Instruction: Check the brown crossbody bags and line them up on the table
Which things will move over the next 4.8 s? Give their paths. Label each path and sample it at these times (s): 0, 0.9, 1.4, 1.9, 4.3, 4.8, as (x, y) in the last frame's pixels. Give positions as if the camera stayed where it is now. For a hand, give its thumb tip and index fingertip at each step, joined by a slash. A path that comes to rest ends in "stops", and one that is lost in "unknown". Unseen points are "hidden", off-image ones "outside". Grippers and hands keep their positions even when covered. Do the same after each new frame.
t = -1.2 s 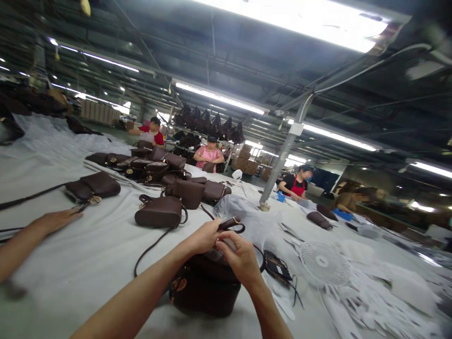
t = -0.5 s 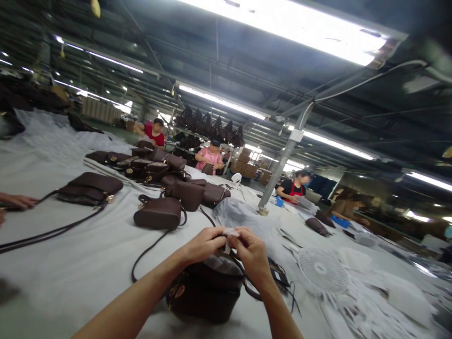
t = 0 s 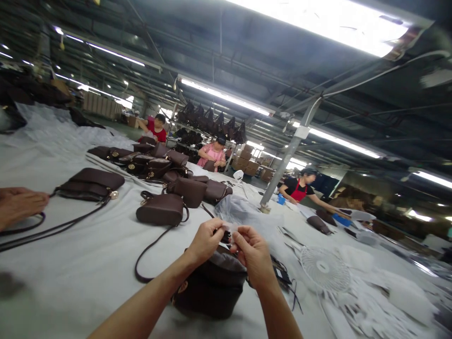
brown crossbody bag with hang tag: (210, 282) (212, 282) (213, 273) (214, 273) (210, 272) (220, 275)
small white paper wrap: (229, 232) (228, 237) (226, 222) (229, 214) hidden hidden
left hand: (226, 227)/(229, 237) (224, 231)/(228, 234) (223, 236)/(228, 217) (222, 229)/(231, 220) (221, 290)/(221, 291) (209, 282)/(210, 290)
right hand: (233, 233)/(235, 235) (228, 226)/(229, 229) (230, 209)/(228, 213) (226, 224)/(229, 204) unknown

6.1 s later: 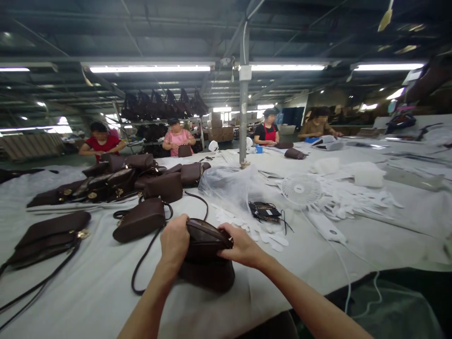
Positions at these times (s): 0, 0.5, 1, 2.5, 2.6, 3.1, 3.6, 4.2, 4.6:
brown crossbody bag with hang tag: (206, 256) (211, 253) (211, 255) (209, 261) (211, 264) (219, 273) (230, 264) (227, 272) (225, 253)
left hand: (183, 224)/(189, 223) (219, 254)/(224, 250) (224, 247)/(226, 247) (214, 240)/(218, 244) (206, 239)/(211, 242) (194, 239)/(196, 245) (209, 251)/(211, 255) (224, 284)/(225, 265) (239, 278)/(236, 261)
right hand: (222, 255)/(217, 235) (229, 247)/(224, 239) (233, 251)/(232, 246) (221, 256)/(224, 251) (221, 258)/(225, 255) (235, 264)/(240, 265) (260, 244)/(259, 231) (229, 251)/(229, 249) (235, 250)/(236, 253)

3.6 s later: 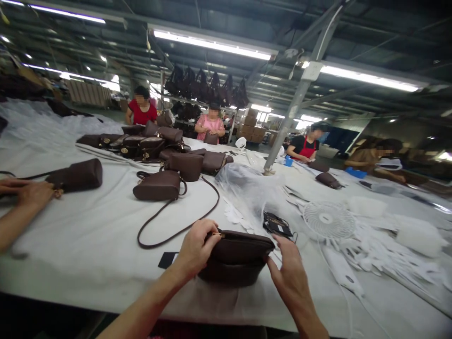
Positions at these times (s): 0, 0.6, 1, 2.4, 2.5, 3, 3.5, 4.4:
brown crossbody bag with hang tag: (234, 258) (230, 264) (232, 246) (245, 234) (245, 234) (248, 232) (257, 235) (252, 243)
left hand: (218, 237)/(219, 242) (223, 272)/(230, 256) (238, 273)/(242, 257) (241, 243)/(247, 239) (240, 242)/(246, 238) (244, 236)/(245, 225) (245, 249)/(243, 227) (244, 248)/(247, 231)
right hand: (268, 252)/(271, 240) (238, 245)/(237, 244) (244, 248)/(243, 250) (247, 235)/(247, 227) (247, 235)/(247, 228) (252, 235)/(249, 232) (249, 245)/(241, 236) (262, 231)/(260, 239)

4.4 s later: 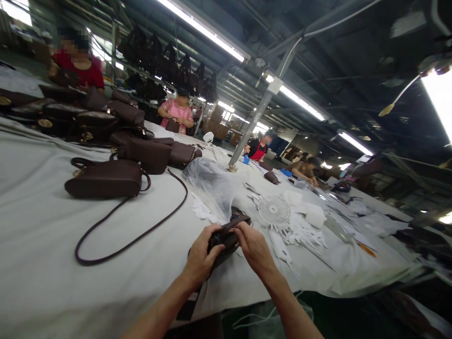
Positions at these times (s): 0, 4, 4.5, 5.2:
black hang tag with string: hidden hidden (238, 219) (258, 201)
right hand: (236, 229)/(233, 235) (253, 229)/(246, 228) (245, 220)/(241, 221) (266, 198)/(263, 199)

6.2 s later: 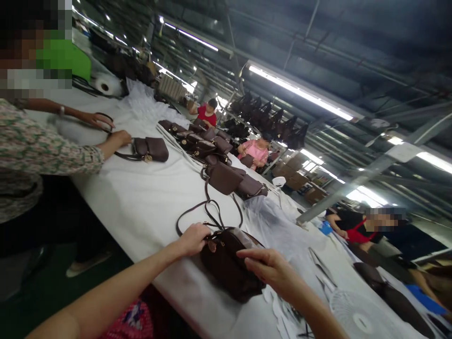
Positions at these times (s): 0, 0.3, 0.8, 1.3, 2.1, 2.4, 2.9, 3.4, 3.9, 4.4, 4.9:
black hang tag with string: (249, 264) (243, 251) (236, 248) (232, 247) (232, 246) (228, 244) (224, 248) (222, 250) stops
left hand: (204, 241)/(209, 242) (204, 235)/(211, 231) (215, 236)/(217, 245) (215, 235)/(216, 228) (217, 231)/(223, 232) (225, 230)/(226, 233) (211, 225)/(213, 227) (217, 225)/(217, 224) (209, 232)/(213, 232) (205, 234)/(208, 235) (211, 229)/(210, 229)
right hand: (244, 263)/(235, 258) (234, 240)/(227, 236) (233, 226)/(230, 230) (231, 223)/(229, 228) (228, 225)/(226, 224) (226, 227)/(223, 223) (225, 229)/(220, 225) (223, 225)/(220, 228) (224, 223)/(222, 228) (223, 225)/(221, 229) (219, 228)/(217, 230)

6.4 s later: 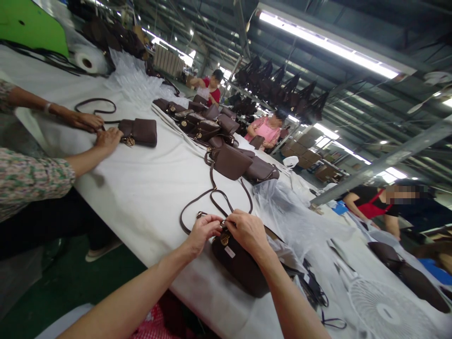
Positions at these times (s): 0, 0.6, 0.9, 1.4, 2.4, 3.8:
black hang tag with string: (230, 250) (230, 250) (231, 249) (234, 250) (242, 238) (252, 233)
left hand: (223, 221)/(223, 221) (224, 220)/(225, 220) (223, 222)/(222, 221) (222, 225)/(220, 226) (226, 224)/(230, 217) (230, 224)/(235, 221)
right hand: (227, 220)/(228, 226) (226, 222)/(228, 227) (225, 222)/(228, 227) (230, 219)/(229, 225) (251, 252)/(233, 243) (258, 231)/(259, 230)

